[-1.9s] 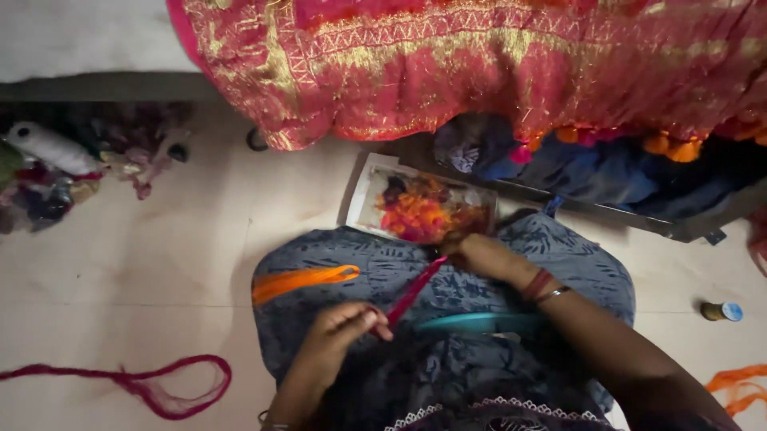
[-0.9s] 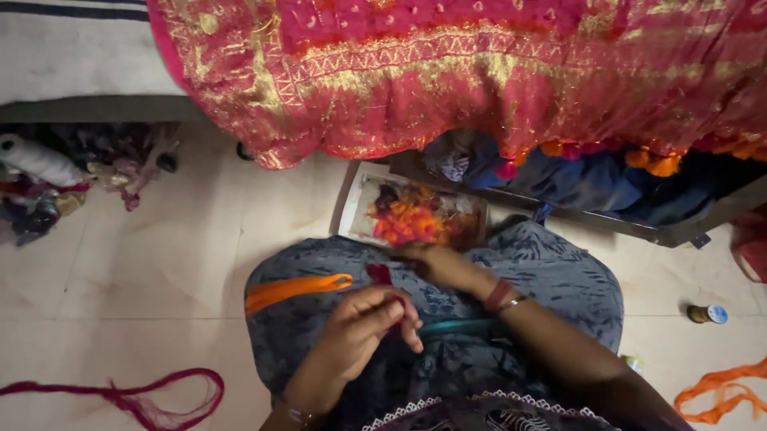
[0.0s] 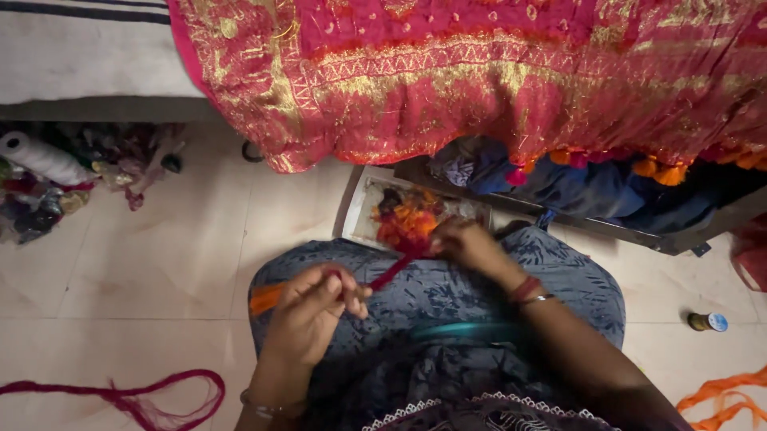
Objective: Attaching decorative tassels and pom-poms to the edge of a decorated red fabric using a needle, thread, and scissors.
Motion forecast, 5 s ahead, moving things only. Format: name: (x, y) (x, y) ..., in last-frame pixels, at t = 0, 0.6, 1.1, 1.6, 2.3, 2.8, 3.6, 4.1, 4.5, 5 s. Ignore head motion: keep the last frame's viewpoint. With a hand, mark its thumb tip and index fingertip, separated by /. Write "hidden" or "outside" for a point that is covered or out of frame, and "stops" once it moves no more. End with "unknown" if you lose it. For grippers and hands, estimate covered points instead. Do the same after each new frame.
magenta thread bundle with needle: (389, 273) (491, 217) (467, 265) (562, 215) (556, 231) (537, 262) (554, 273) (504, 258) (569, 261) (657, 262)
red and gold fabric with tassels: (458, 77) (458, 77) (458, 77) (458, 77) (458, 77) (458, 77) (464, 101) (483, 105) (484, 96) (463, 91)
left hand: (333, 278)/(348, 284) (459, 240)/(460, 200) (457, 244)/(473, 229) (426, 255)/(428, 245) (406, 266)/(412, 250) (527, 296)/(529, 247) (484, 157)/(483, 141) (465, 158)/(469, 146) (510, 176)/(520, 169) (379, 135)/(391, 117)
right hand: (441, 248)/(435, 243) (468, 247)/(454, 235) (458, 245)/(457, 233) outside outside (566, 225)/(572, 217) (549, 232)/(547, 229) (498, 197)/(502, 204) (656, 242)/(649, 237) outside

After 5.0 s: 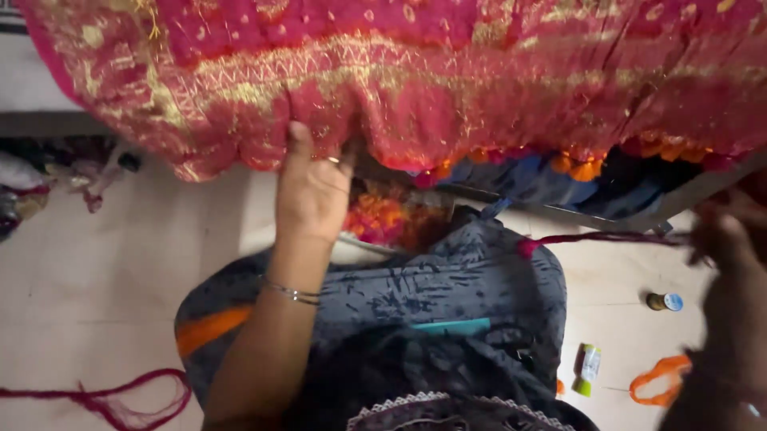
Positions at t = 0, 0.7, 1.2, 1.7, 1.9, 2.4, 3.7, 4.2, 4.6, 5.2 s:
magenta thread bundle with needle: (599, 237) (593, 271) (671, 324) (553, 293) (549, 293) (438, 206) (440, 209) (436, 209) (429, 219) (432, 196)
red and gold fabric with tassels: (389, 78) (374, 73) (391, 99) (380, 79) (377, 77) (391, 83) (395, 84) (391, 78) (393, 75) (388, 81)
left hand: (311, 127)/(325, 107) (316, 135)/(326, 115) (393, 127)/(410, 137) (401, 128)/(424, 137) (399, 137)/(407, 130) (427, 170)/(425, 168) (429, 176)/(433, 160) (434, 174)/(437, 171) (445, 169)/(453, 187) (446, 156)/(457, 173)
right hand: (706, 216)/(701, 215) (678, 253)/(681, 254) (668, 276)/(665, 280) (489, 256)/(494, 255) (483, 244)/(485, 240) (438, 182)/(436, 169) (446, 192)/(447, 187) (444, 189)/(448, 184) (462, 198)/(473, 178) (467, 165)/(469, 168)

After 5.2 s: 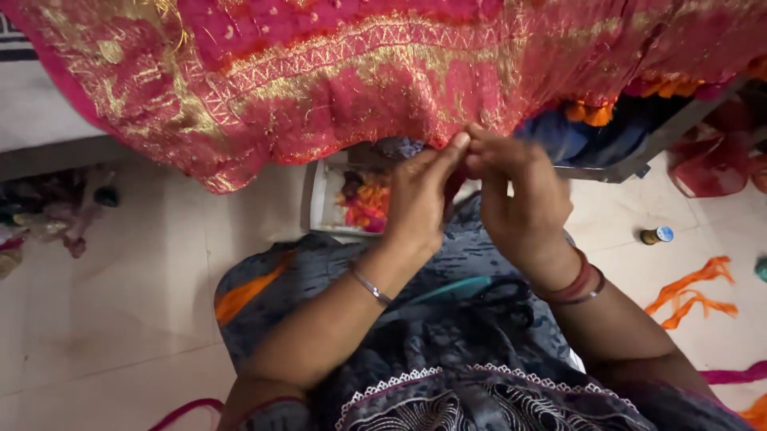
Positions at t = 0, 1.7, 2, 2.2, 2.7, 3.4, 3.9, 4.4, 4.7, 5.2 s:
magenta thread bundle with needle: (455, 182) hidden hidden hidden (652, 286) (516, 260) (368, 246) (425, 242) (426, 243) (416, 250)
red and gold fabric with tassels: (395, 72) (391, 76) (398, 64) (394, 70) (381, 65) (381, 65) (354, 83) (383, 81) (377, 85) (377, 85)
left hand: (458, 142)/(471, 157) (445, 122)/(462, 140) (435, 168)/(446, 154) (432, 174)/(443, 161) (429, 200)/(409, 152) (294, 172)/(315, 167) (182, 66)/(113, 68) (172, 65)/(149, 60) (192, 101)/(194, 99) (418, 234)/(425, 223)

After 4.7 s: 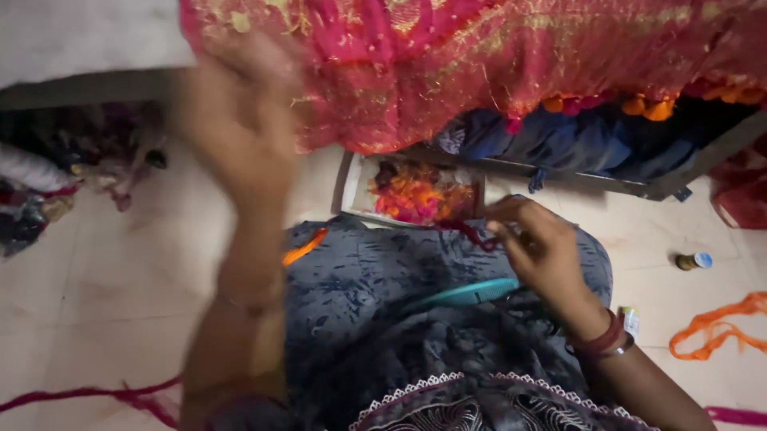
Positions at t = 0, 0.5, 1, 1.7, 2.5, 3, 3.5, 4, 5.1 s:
magenta thread bundle with needle: (470, 232) (463, 237) (471, 222) (357, 216) (507, 234) (540, 235) (547, 247) (523, 252) (516, 246)
teal comb: (475, 292) (475, 292) (475, 292) (435, 299) (493, 265) (651, 218) (623, 203) (572, 216) (633, 200)
left hand: (269, 60)/(270, 58) (468, 221)/(476, 211) (380, 180)/(394, 175) (342, 190)/(345, 178) (489, 222)/(495, 218) (471, 235)/(480, 228) (497, 266)/(492, 274) (458, 251)/(458, 259) (438, 255)/(437, 262)
right hand: (498, 222)/(499, 214) (474, 230)/(472, 198) (599, 257)/(594, 259) (473, 303)/(462, 285) (502, 292)/(502, 280) (635, 261)/(644, 260) (610, 243)/(608, 247) (582, 264)/(591, 258) (625, 249)/(624, 245)

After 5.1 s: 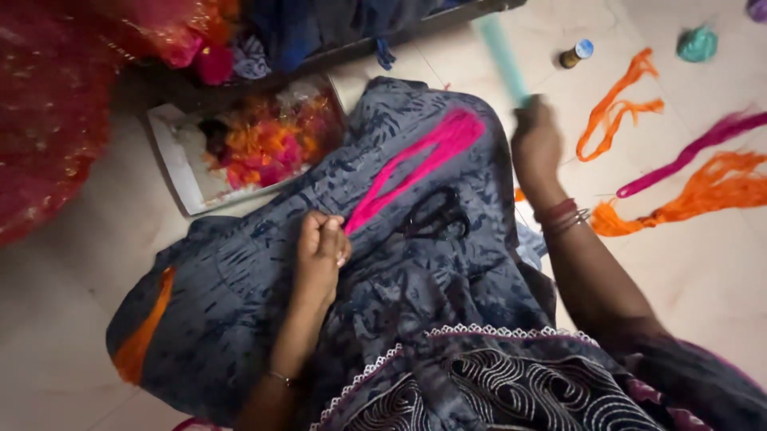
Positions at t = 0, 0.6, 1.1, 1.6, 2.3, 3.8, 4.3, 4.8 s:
magenta thread bundle with needle: (410, 168) (419, 170) (418, 180) (418, 179) (411, 172) (392, 169) (399, 169) (402, 175)
teal comb: (503, 60) (508, 62) (408, 160) (441, 122) (506, 94) (459, 122) (473, 117) (529, 94)
left hand: (333, 219)/(337, 226) (344, 219)/(348, 226) (361, 214)/(362, 222) (360, 212)/(363, 216) (341, 208)/(345, 212) (306, 208)/(311, 213) (324, 210)/(329, 216) (323, 216)/(328, 221)
right hand: (522, 112)/(521, 108) (522, 112)/(530, 110) (472, 180)/(465, 167) (489, 161)/(487, 151) (520, 131)/(527, 137) (508, 164)/(504, 155) (504, 155)/(512, 146) (543, 137)/(548, 134)

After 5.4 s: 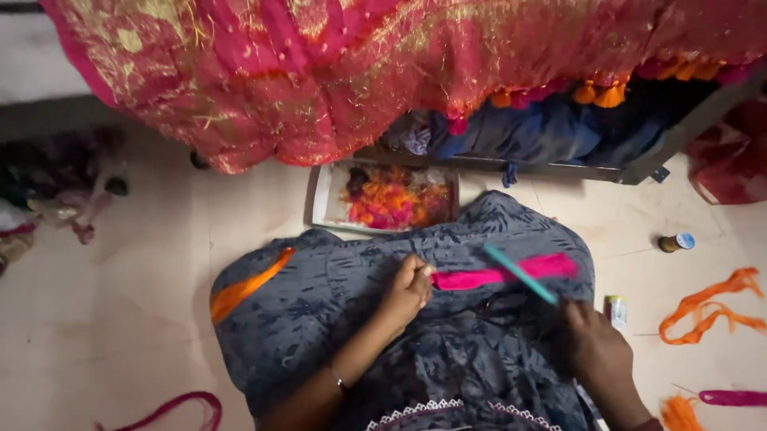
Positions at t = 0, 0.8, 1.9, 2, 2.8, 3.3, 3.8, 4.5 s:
magenta thread bundle with needle: (501, 275) (466, 264) (437, 259) (475, 243) (495, 226) (461, 216) (461, 213) (451, 218)
teal comb: (521, 275) (612, 253) (522, 307) stops
red and gold fabric with tassels: (389, 62) (389, 62) (389, 62) (389, 62) (408, 93) (408, 105) (409, 102) (418, 105)
left hand: (430, 268)/(427, 276) (376, 234)/(378, 239) (426, 267)/(435, 235) (420, 265)/(429, 239) (428, 161)/(436, 154) (444, 186)/(439, 181) (455, 174)/(459, 173) (457, 170)/(466, 175)
right hand: (577, 327)/(570, 304) (622, 299)/(634, 296) (466, 259)/(459, 251) (581, 189)/(576, 175) (477, 190)/(478, 181) (467, 189)/(465, 187) (474, 181)/(469, 177) (465, 184)/(467, 178)

